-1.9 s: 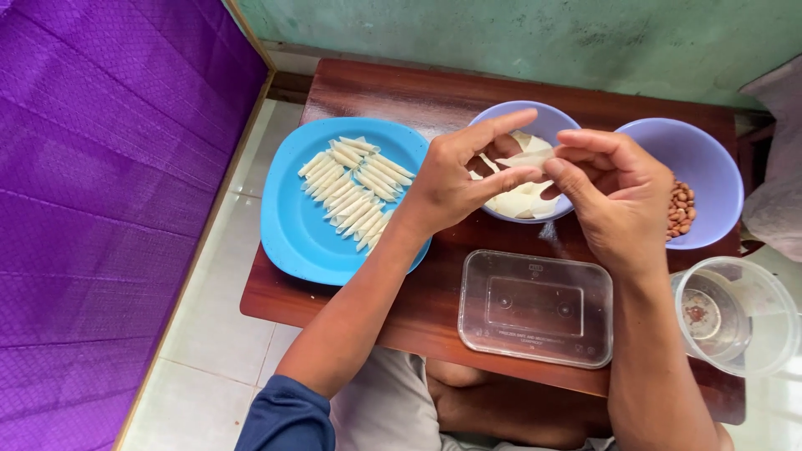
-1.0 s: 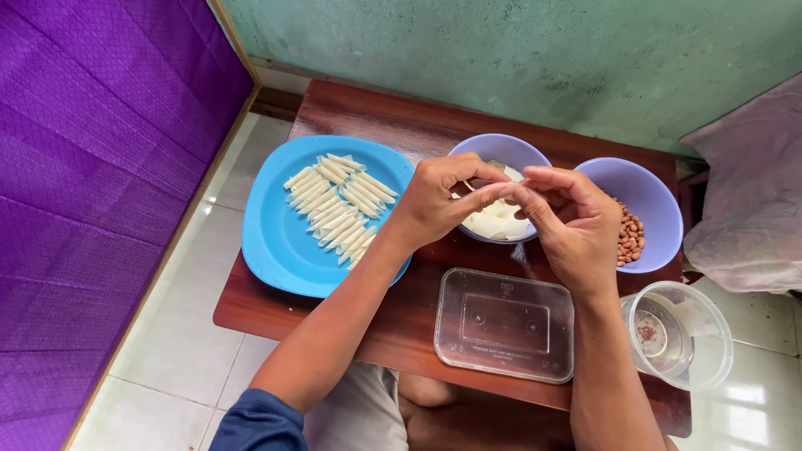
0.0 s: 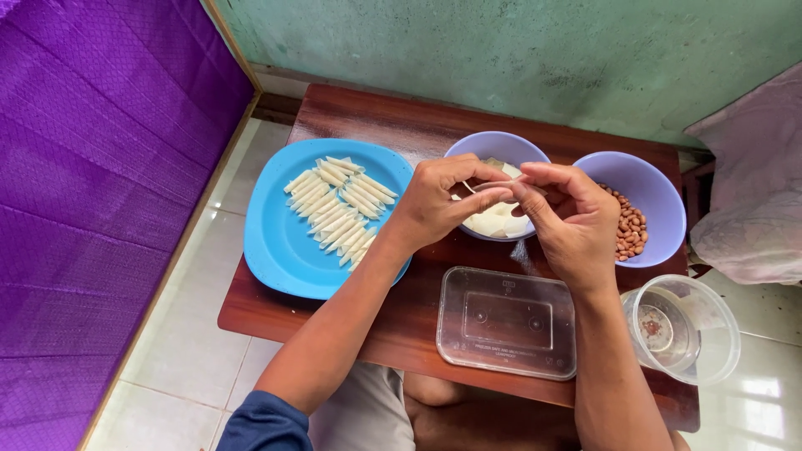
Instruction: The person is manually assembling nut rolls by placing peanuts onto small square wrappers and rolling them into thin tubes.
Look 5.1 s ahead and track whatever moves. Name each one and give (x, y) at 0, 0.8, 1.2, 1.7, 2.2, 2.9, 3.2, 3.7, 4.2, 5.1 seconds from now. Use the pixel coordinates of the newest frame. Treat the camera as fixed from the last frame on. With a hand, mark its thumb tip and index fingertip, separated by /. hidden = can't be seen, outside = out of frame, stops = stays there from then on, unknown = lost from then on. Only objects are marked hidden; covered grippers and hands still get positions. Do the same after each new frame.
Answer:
thin white wrapper: (500, 184) (516, 181) (513, 185) (522, 191) (522, 308) (518, 319) stops
left hand: (504, 191)/(509, 175) (502, 184)/(504, 176) (490, 169)/(495, 174) (502, 186)/(505, 183) (519, 234)/(514, 233) (506, 314)/(507, 305) (589, 239)/(591, 230) (578, 199)/(589, 188) (569, 206)/(576, 199) (587, 218)/(597, 205)
right hand: (514, 189)/(525, 168) (505, 193)/(522, 161) (525, 187)/(536, 165) (530, 190)/(542, 162) (539, 297)/(523, 271) (554, 328)/(548, 302) (669, 238)/(662, 219) (620, 204)/(607, 192) (597, 201)/(593, 198) (626, 255)/(613, 235)

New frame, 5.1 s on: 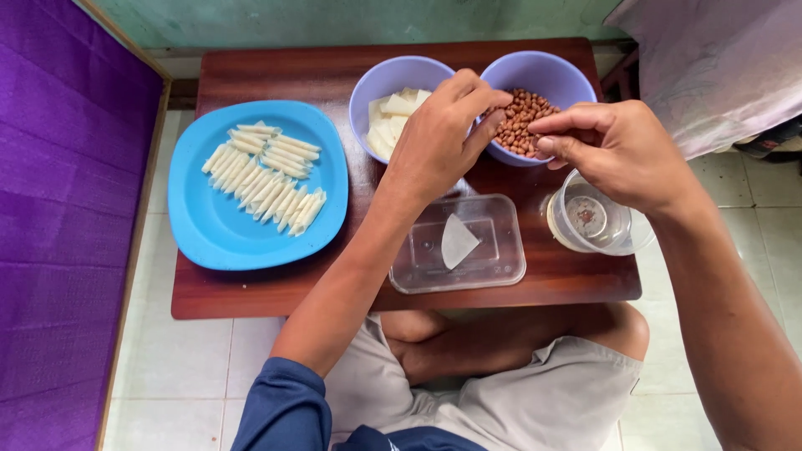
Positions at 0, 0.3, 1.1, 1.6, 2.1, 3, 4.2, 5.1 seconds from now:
thin white wrapper: (457, 241) (457, 241) (450, 231) stops
left hand: (497, 117)/(503, 101) (469, 215)/(476, 205) (440, 256)/(438, 254) (440, 254)/(438, 253) (437, 256)/(437, 255) (437, 256)/(436, 252) stops
right hand: (546, 147)/(531, 130) (511, 235)/(498, 220) (452, 245)/(449, 244) (446, 247)/(445, 248) stops

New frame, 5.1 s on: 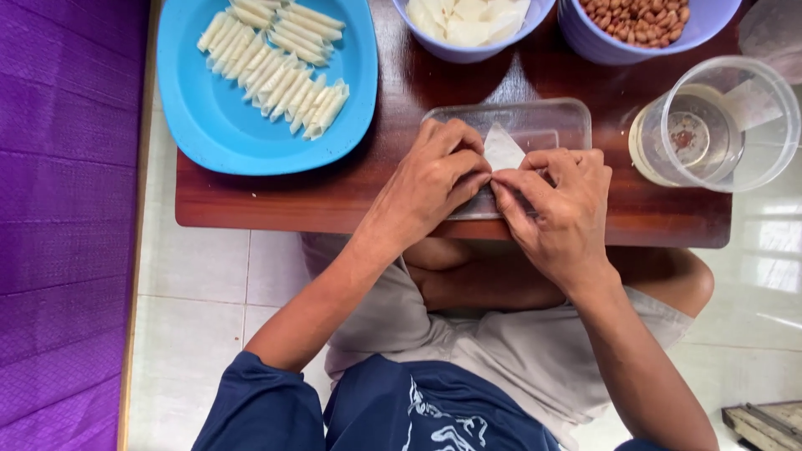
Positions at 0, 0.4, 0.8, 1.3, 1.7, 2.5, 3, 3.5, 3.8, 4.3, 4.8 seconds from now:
thin white wrapper: (501, 150) (501, 152) (502, 151) (505, 148) (496, 152) (487, 151) (484, 155) (479, 164) (479, 159) (472, 163) (472, 164)
left hand: (485, 179)/(481, 176) (488, 180)/(485, 173) (489, 179)/(485, 175) (493, 172)/(488, 166) (487, 172)/(482, 169) (486, 172)/(479, 169) (484, 171)/(475, 169) (483, 174)/(475, 161) (479, 171)/(468, 169) (477, 169)/(465, 161) (452, 148)/(453, 142)
right hand: (494, 180)/(498, 179) (495, 174)/(499, 174) (497, 176)/(502, 176) (501, 172)/(505, 174) (499, 171)/(503, 168) (501, 161)/(498, 151) (510, 157)/(501, 153) (521, 164)/(490, 148) (514, 163)/(493, 157) (507, 162)/(488, 154) (510, 165)/(477, 155)

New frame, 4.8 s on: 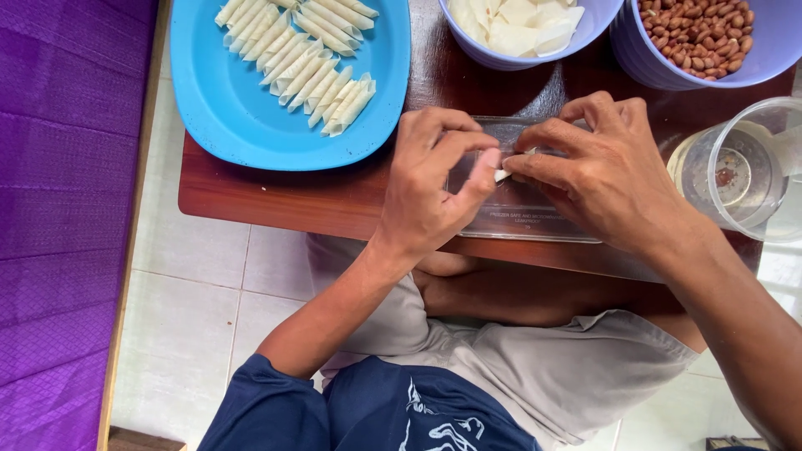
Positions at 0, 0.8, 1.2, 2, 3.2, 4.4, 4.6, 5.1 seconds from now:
thin white wrapper: (504, 173) (569, 164) (585, 200) (530, 222) outside hidden hidden hidden
left hand: (493, 155)/(494, 148) (576, 177)/(570, 153) (585, 211)/(579, 178) (530, 241)/(534, 215) outside outside outside outside
right hand: (543, 178)/(511, 164) (577, 169)/(563, 166) (566, 229)/(551, 214) (542, 242)/(535, 230) outside (519, 101)/(503, 81) outside outside

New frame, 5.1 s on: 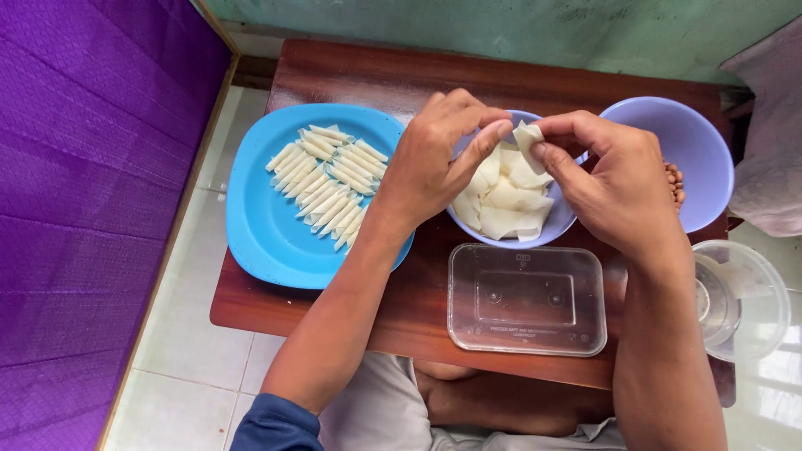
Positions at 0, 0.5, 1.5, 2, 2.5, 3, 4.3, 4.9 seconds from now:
thin white wrapper: (530, 144) (512, 163) (522, 156) (513, 151) (516, 149) (514, 147) (511, 144) (514, 153)
left hand: (505, 132)/(507, 122) (506, 157)/(518, 137) (500, 155)/(520, 117) (512, 164)/(520, 128) (491, 135)/(506, 119) (506, 144)/(512, 132) (496, 151)/(492, 82) (482, 156)/(503, 140)
right hand: (543, 154)/(537, 133) (526, 171)/(520, 125) (562, 166)/(550, 173) (526, 170)/(520, 150) (517, 178)/(514, 155) (528, 169)/(529, 126) (537, 154)/(536, 118) (552, 151)/(535, 153)

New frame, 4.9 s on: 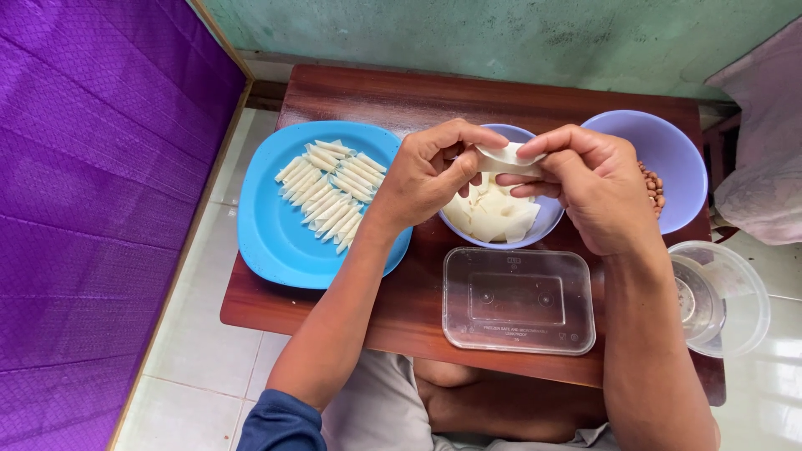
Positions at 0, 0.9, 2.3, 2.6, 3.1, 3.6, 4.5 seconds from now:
left hand: (478, 162)/(497, 147) (498, 168)/(500, 165) (489, 164)/(494, 157) (501, 171)/(505, 153) (511, 191)/(516, 157) (500, 156)/(509, 152) (506, 158)/(517, 155)
right hand: (545, 157)/(529, 159) (515, 167)/(514, 146) (529, 165)/(523, 148) (528, 169)/(523, 143) (528, 166)/(528, 138) (537, 146)/(528, 137) (517, 157)/(524, 146)

